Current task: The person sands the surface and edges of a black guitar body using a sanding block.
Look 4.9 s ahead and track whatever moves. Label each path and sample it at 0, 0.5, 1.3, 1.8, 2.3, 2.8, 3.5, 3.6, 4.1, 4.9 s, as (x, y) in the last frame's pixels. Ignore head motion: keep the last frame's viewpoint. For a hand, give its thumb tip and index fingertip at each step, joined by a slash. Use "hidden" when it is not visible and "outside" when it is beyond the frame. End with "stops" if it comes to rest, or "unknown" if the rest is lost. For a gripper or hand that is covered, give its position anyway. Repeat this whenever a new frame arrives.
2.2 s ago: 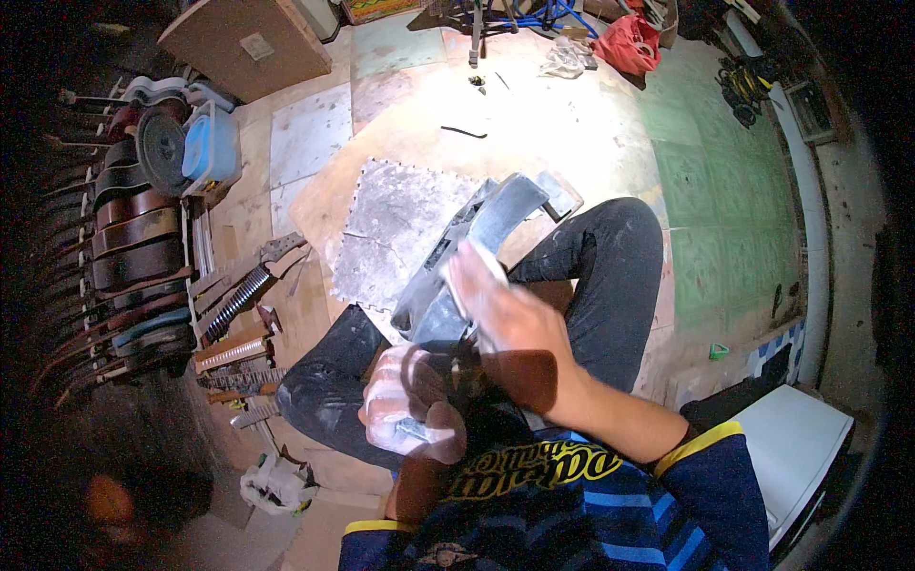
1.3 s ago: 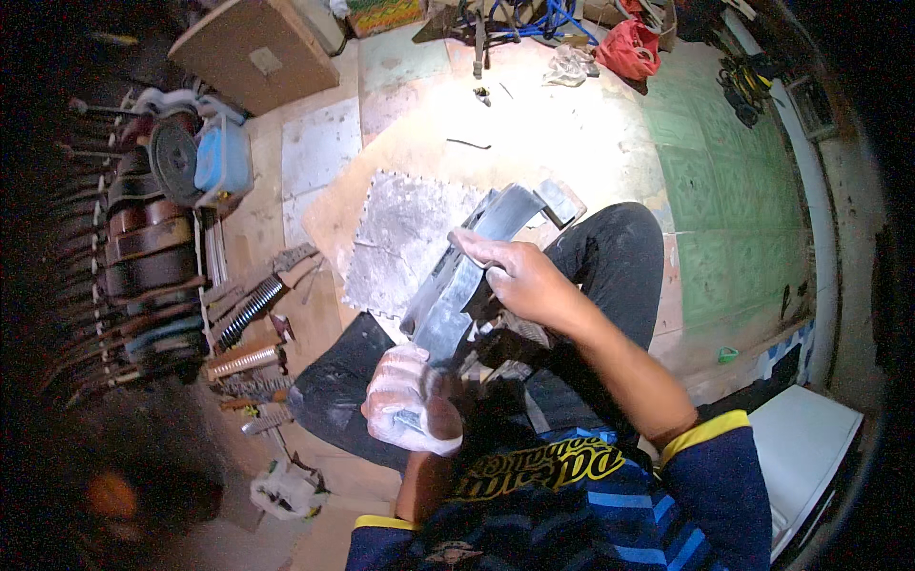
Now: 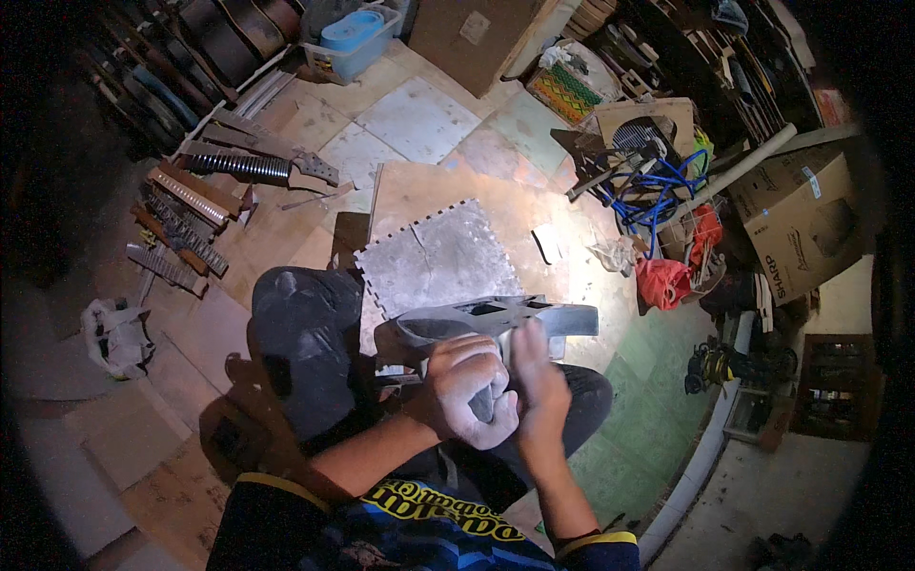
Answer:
dusty black guitar body: (483, 323) (482, 342) (493, 350) (495, 350) (517, 348) (544, 349) (537, 352) (537, 349) (545, 345) (549, 361)
sandpaper-wrapped sanding block: (518, 347) (544, 352) (537, 362) (529, 364) (574, 344) (531, 341) (533, 348) (516, 362) (504, 362) (475, 387)
left hand: (505, 392)/(484, 389) (496, 429)/(483, 430) (495, 437)/(480, 438) (490, 427)/(477, 429) (490, 411)/(469, 411) (489, 417)/(467, 391) (473, 438)/(460, 404) (467, 442)/(457, 406) (472, 444)/(468, 402) (480, 453)/(480, 390)
right hand: (523, 381)/(519, 338) (546, 388)/(537, 343) (545, 390)/(527, 353) (539, 399)/(523, 347) (561, 373)/(571, 331) (519, 369)/(537, 332) (518, 387)/(534, 338) (505, 399)/(522, 350) (483, 405)/(504, 351) (452, 426)/(471, 382)

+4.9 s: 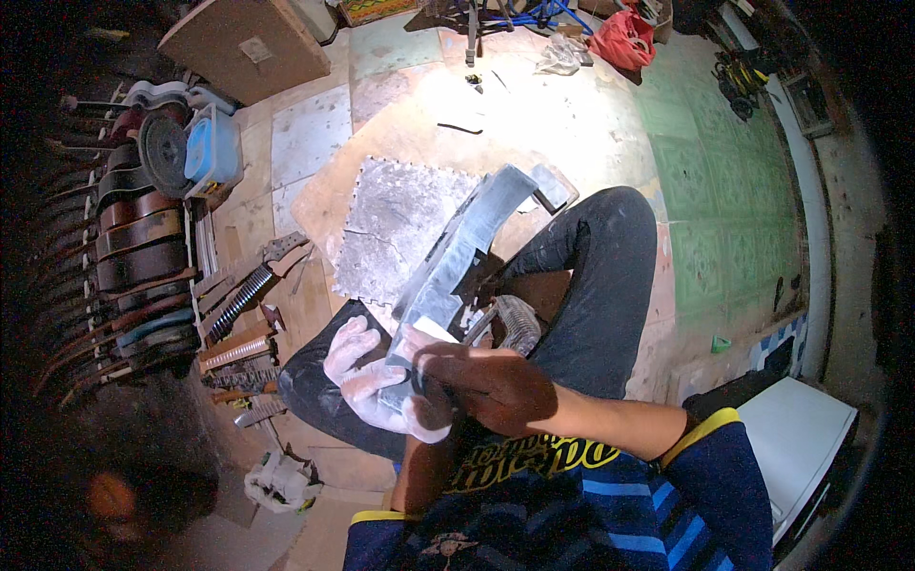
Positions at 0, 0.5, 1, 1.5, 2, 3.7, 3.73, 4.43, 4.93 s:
dusty black guitar body: (449, 271) (443, 274) (440, 272) (441, 272) (449, 286) (430, 278) (427, 278) (431, 278) (439, 267)
sandpaper-wrapped sanding block: (426, 343) (406, 362) (393, 369) (439, 309) (472, 272) (459, 312) (460, 302) (472, 266) (476, 270)
left hand: (419, 428)/(400, 358) (348, 434)/(314, 335) (353, 426)/(299, 330) (435, 408)/(381, 355) (449, 412)/(440, 398) (415, 392)/(415, 378) (417, 392)/(415, 378) (419, 401)/(413, 389) (433, 415)/(419, 385)
right hand: (439, 389)/(409, 347) (439, 391)/(400, 360) (444, 397)/(415, 386) (476, 335)/(427, 295) (517, 306)/(458, 262) (486, 344)/(446, 300) (488, 333)/(446, 288) (509, 296)/(463, 243) (514, 307)/(472, 250)

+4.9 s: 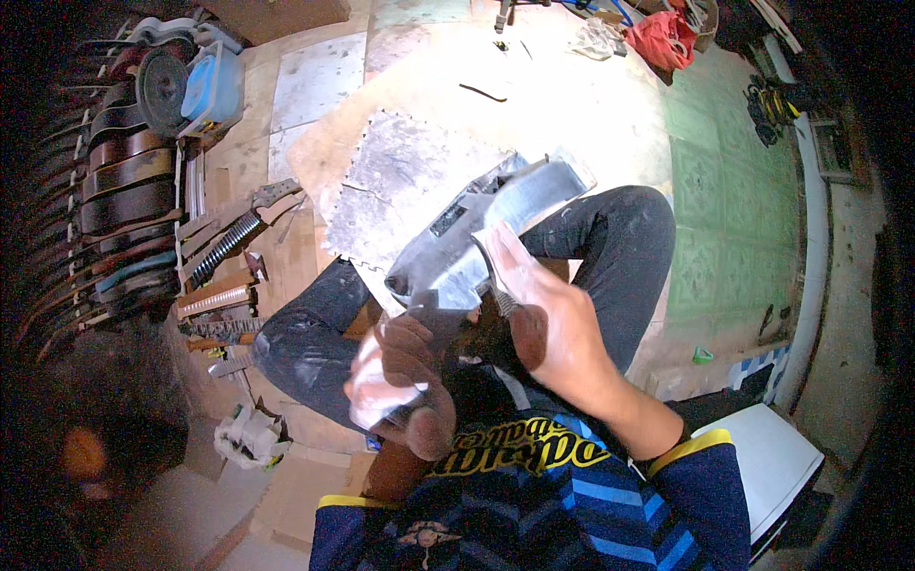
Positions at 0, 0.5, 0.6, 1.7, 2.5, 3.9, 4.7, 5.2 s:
dusty black guitar body: (460, 250) (461, 244) (451, 242) (464, 246) (475, 248) (418, 247) (355, 295) (350, 302)
sandpaper-wrapped sanding block: (493, 254) (472, 292) (466, 282) (492, 229) (427, 310) (536, 183) (419, 340) (422, 340)
left hand: (434, 419)/(419, 381) (446, 401)/(428, 384) (452, 404)/(430, 388) (422, 404)/(402, 374) (342, 377)/(342, 361) (238, 284)/(234, 280) (379, 287)/(261, 300) (293, 286)/(279, 302)
right hand: (528, 301)/(494, 232) (484, 337)/(456, 291) (492, 334)/(456, 277) (514, 273)/(483, 216) (440, 371)/(406, 330) (530, 208)/(529, 171) (408, 355)/(400, 317) (413, 355)/(408, 322)

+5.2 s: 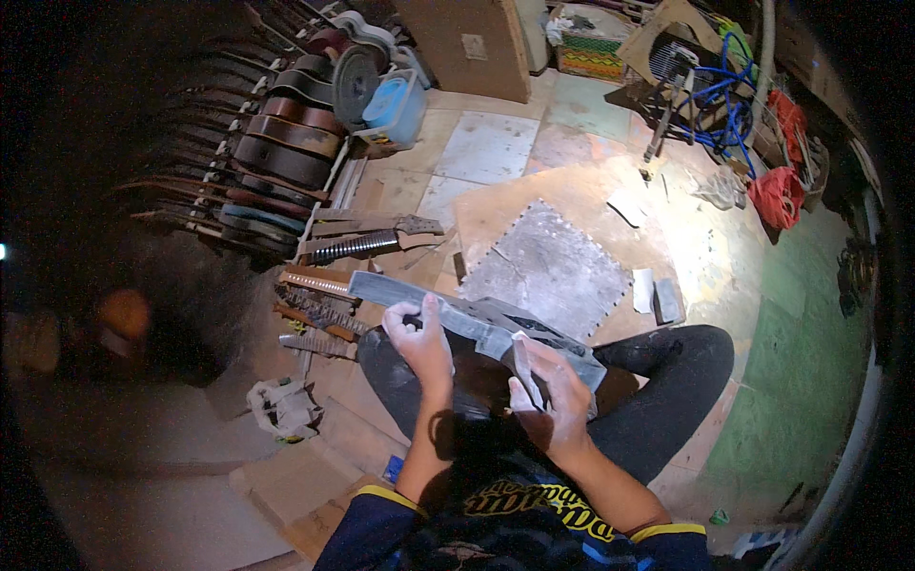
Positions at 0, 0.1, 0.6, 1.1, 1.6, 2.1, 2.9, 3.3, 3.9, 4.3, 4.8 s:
dusty black guitar body: (479, 328) (481, 329) (466, 320) (494, 310) (508, 334) (512, 331) (504, 335) (501, 331) (506, 334) (518, 330) (525, 331)
sandpaper-wrapped sanding block: (526, 371) (525, 372) (564, 340) (585, 312) (539, 348) (512, 349) (493, 353) (495, 341) (498, 357) (503, 323) (511, 329)
left hand: (432, 300)/(414, 306) (422, 295)/(393, 305) (349, 286)/(366, 279) (503, 340)/(475, 283) (505, 354)/(498, 319) (491, 341)/(486, 321) (479, 344)/(472, 323) (472, 344)/(471, 324) (480, 340)/(479, 319) (491, 343)/(485, 323) (503, 345)/(493, 321)
right hand: (514, 380)/(523, 353) (511, 385)/(522, 357) (552, 356)/(557, 325) (573, 330)/(576, 301) (530, 378)/(535, 334) (515, 381)/(510, 352) (501, 388)/(502, 358) (503, 388)/(498, 367) (505, 384)/(502, 365) (507, 378)/(512, 367) (523, 377)/(525, 370)

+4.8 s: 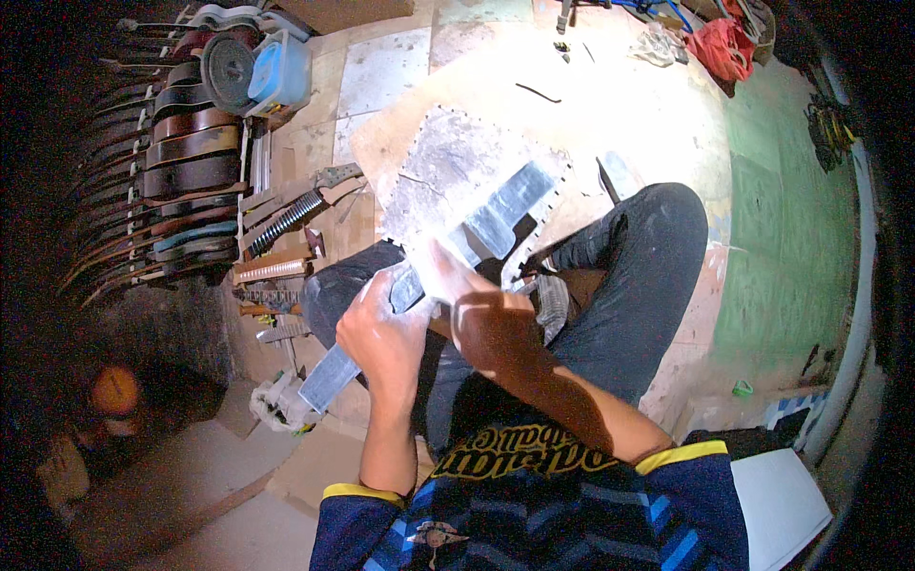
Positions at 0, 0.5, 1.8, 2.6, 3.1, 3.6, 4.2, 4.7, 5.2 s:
dusty black guitar body: (440, 266) (438, 271) (437, 274) (428, 272) (433, 262) (438, 253) (407, 246) (381, 243) (351, 252)
sandpaper-wrapped sanding block: (430, 266) (435, 270) (432, 264) (445, 256) (473, 279) (468, 240) (493, 182) (456, 196) (453, 193)
left hand: (421, 290)/(399, 268) (417, 283)/(400, 269) (417, 289)/(402, 267) (422, 276)/(401, 257) (437, 273)/(407, 252) (434, 266)/(408, 240) (439, 251)/(397, 212) (376, 229)/(358, 204) (225, 267)/(228, 249)
right hand: (462, 315)/(462, 306) (449, 328)/(429, 301) (449, 325)/(435, 307) (483, 305)/(442, 249) (510, 316)/(469, 265) (490, 285)/(459, 235) (488, 211)/(490, 177) (455, 205)/(457, 180) (449, 199)/(451, 177)

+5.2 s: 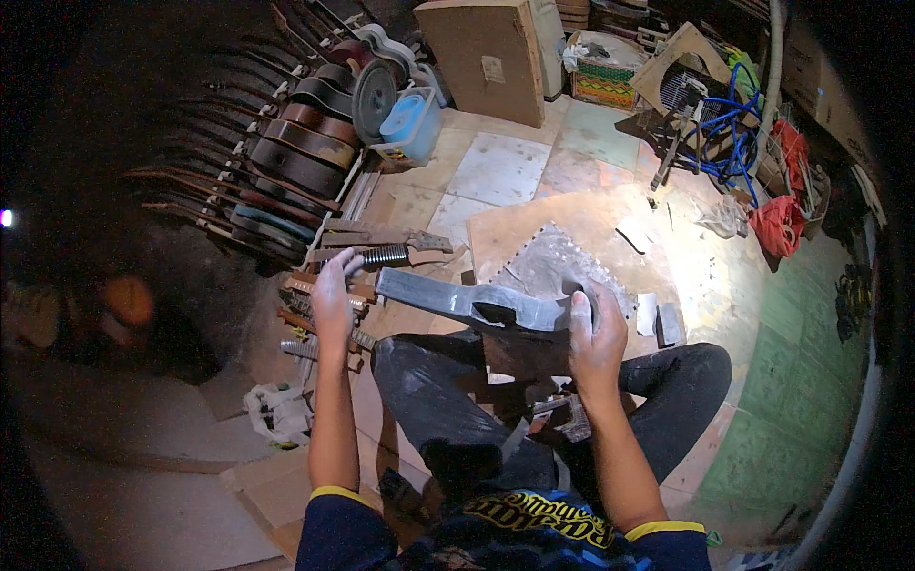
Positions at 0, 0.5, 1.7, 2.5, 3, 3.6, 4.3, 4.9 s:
dusty black guitar body: (486, 305) (500, 311) (487, 318) (483, 336) (481, 341) (484, 343) (489, 343) (493, 343)
sandpaper-wrapped sanding block: (579, 294) (573, 295) (543, 306) (550, 336) (549, 341) (561, 340) (572, 336) (552, 347)
left hand: (348, 263)/(353, 249) (454, 304)/(387, 285) (466, 326)/(441, 282) (395, 313)/(367, 300) (414, 326)/(365, 308) (402, 330)/(368, 315) (410, 339)/(374, 326) (494, 360)/(400, 354)
right hand: (577, 297)/(580, 283) (562, 305)/(570, 291) (533, 314)/(543, 299) (544, 349)/(554, 330) (545, 357)/(552, 336) (556, 355)/(563, 337) (568, 352)/(569, 331) (544, 364)/(551, 343)

